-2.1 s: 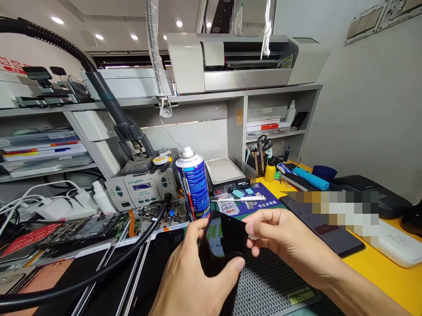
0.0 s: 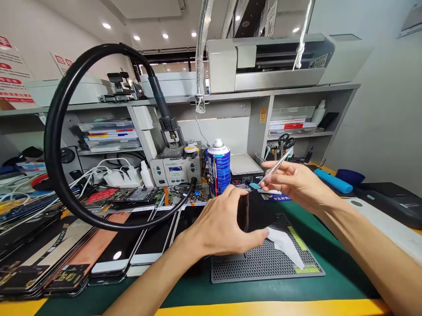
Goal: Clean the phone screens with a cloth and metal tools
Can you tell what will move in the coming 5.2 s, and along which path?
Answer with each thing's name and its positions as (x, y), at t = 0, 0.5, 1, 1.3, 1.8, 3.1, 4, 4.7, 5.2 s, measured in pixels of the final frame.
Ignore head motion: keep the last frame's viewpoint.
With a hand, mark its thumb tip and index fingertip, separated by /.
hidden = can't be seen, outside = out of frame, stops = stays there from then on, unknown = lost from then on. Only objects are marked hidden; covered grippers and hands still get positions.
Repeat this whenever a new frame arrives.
phone screen with copper-pink back: (256, 213) (243, 207) stops
metal tweezers: (276, 167) (286, 180) (279, 186) stops
left hand: (268, 234)/(253, 197) (243, 215)/(240, 184) (246, 212)/(234, 185) stops
right hand: (266, 176)/(264, 167) (277, 177)/(270, 180) (270, 191)/(268, 192) (269, 191)/(268, 193) (268, 192)/(267, 190) (268, 193)/(269, 192) (267, 190)/(267, 190) stops

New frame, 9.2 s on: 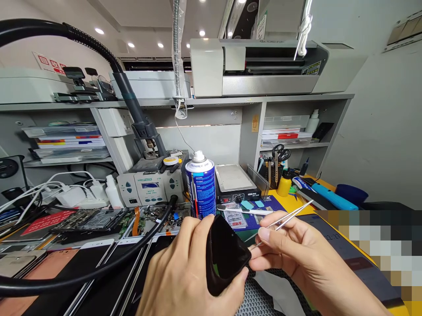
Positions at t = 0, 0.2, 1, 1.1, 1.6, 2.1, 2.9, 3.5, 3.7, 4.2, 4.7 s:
phone screen with copper-pink back: (226, 253) (226, 253) (227, 253) (226, 253) (227, 252) (227, 254) (226, 253) (232, 261) (235, 263) (244, 275) (245, 280)
white cleaning cloth: (279, 291) (279, 291) (279, 291) (279, 291) (279, 291) (279, 291) (279, 291) (273, 279) (264, 265) (255, 252) (264, 263)
metal tweezers: (280, 222) (280, 222) (282, 223) (282, 223) (283, 221) (284, 208) (267, 241) hidden hidden hidden hidden
left hand: (227, 257)/(217, 219) (227, 257)/(216, 219) (228, 257)/(215, 218) (227, 258)/(214, 218) (229, 258)/(215, 219) (232, 260)/(216, 219) (232, 262)/(215, 217) (234, 270)/(220, 225) (236, 273)/(225, 228) (240, 287)/(237, 241) (241, 294)/(240, 244)
right hand: (259, 224)/(260, 226) (260, 225)/(261, 227) (263, 227)/(264, 226) (264, 228)/(264, 227) (261, 225)/(261, 223) (272, 214)/(271, 220) (286, 238)/(268, 234) (258, 258)/(268, 266) (251, 244)/(255, 253) (249, 235)/(247, 242) (248, 242)/(252, 255)

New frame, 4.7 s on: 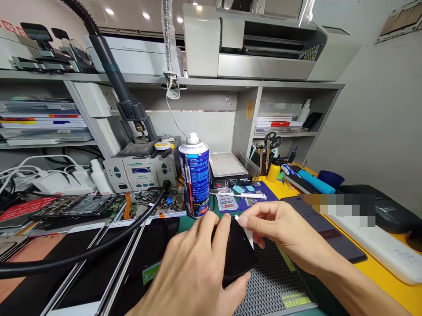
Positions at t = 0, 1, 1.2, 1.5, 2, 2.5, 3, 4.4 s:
phone screen with copper-pink back: (236, 250) (227, 235) (226, 235) (227, 235) stops
white cleaning cloth: (254, 234) (260, 262) (263, 254) (260, 255) (253, 256) stops
left hand: (232, 262)/(233, 220) (230, 243)/(220, 204) (228, 244)/(219, 202) (229, 245)/(220, 205) stops
right hand: (240, 218)/(244, 229) (254, 247)/(260, 254) (254, 241)/(264, 248) (252, 241)/(256, 250) (252, 239)/(254, 244) stops

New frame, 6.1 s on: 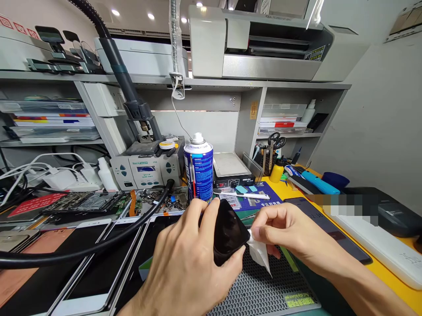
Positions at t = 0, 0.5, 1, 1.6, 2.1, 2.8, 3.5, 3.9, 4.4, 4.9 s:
phone screen with copper-pink back: (229, 232) (228, 231) (229, 232) (228, 232) (227, 231) (226, 228) (231, 234) (237, 242) (248, 256) (213, 259)
white cleaning cloth: (259, 253) (258, 252) (254, 256) (254, 251) (253, 253) (259, 256) (254, 243) (250, 236) (260, 229) (262, 234)
left hand: (230, 240)/(221, 203) (230, 240)/(221, 204) (231, 240)/(222, 202) (229, 240)/(223, 203) (228, 240)/(223, 202) (229, 236)/(219, 198) (232, 244)/(227, 201) (240, 255)/(239, 214) (246, 274)/(251, 228) (202, 194)/(247, 220)
right hand: (256, 236)/(260, 242) (254, 238)/(260, 243) (253, 234)/(257, 239) (249, 232)/(255, 236) (249, 235)/(250, 238) (250, 229)/(261, 236) (249, 224)/(255, 235) (248, 220)/(249, 228) (251, 215)/(252, 223) (252, 206)/(249, 214)

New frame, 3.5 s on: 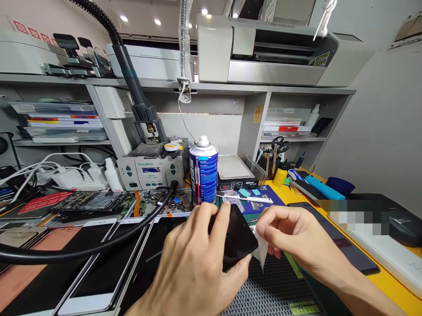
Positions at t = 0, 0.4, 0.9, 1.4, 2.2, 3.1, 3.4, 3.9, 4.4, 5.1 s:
phone screen with copper-pink back: (235, 237) (241, 246) (253, 260) (218, 261) (213, 271) (223, 251) (191, 214) (197, 217) (197, 217) (213, 233)
white cleaning cloth: (260, 247) (257, 239) (267, 233) (268, 238) (267, 227) (301, 247) (301, 247) (265, 209) (266, 206) (273, 269)
left hand: (236, 248)/(231, 204) (244, 259)/(244, 217) (251, 279)/(256, 232) (208, 197)/(251, 224) (206, 200)/(249, 224) (247, 281)/(262, 258) (218, 225)/(227, 207) (223, 228)/(229, 206) (216, 224)/(228, 212) (226, 238)/(239, 235)
right hand: (254, 228)/(259, 239) (253, 223)/(254, 232) (256, 218)/(257, 227) (257, 210)/(253, 218) (273, 224)/(273, 229) outside (270, 226)/(266, 231) (267, 203)/(266, 198) (259, 192)/(255, 190) (256, 224)/(253, 219)

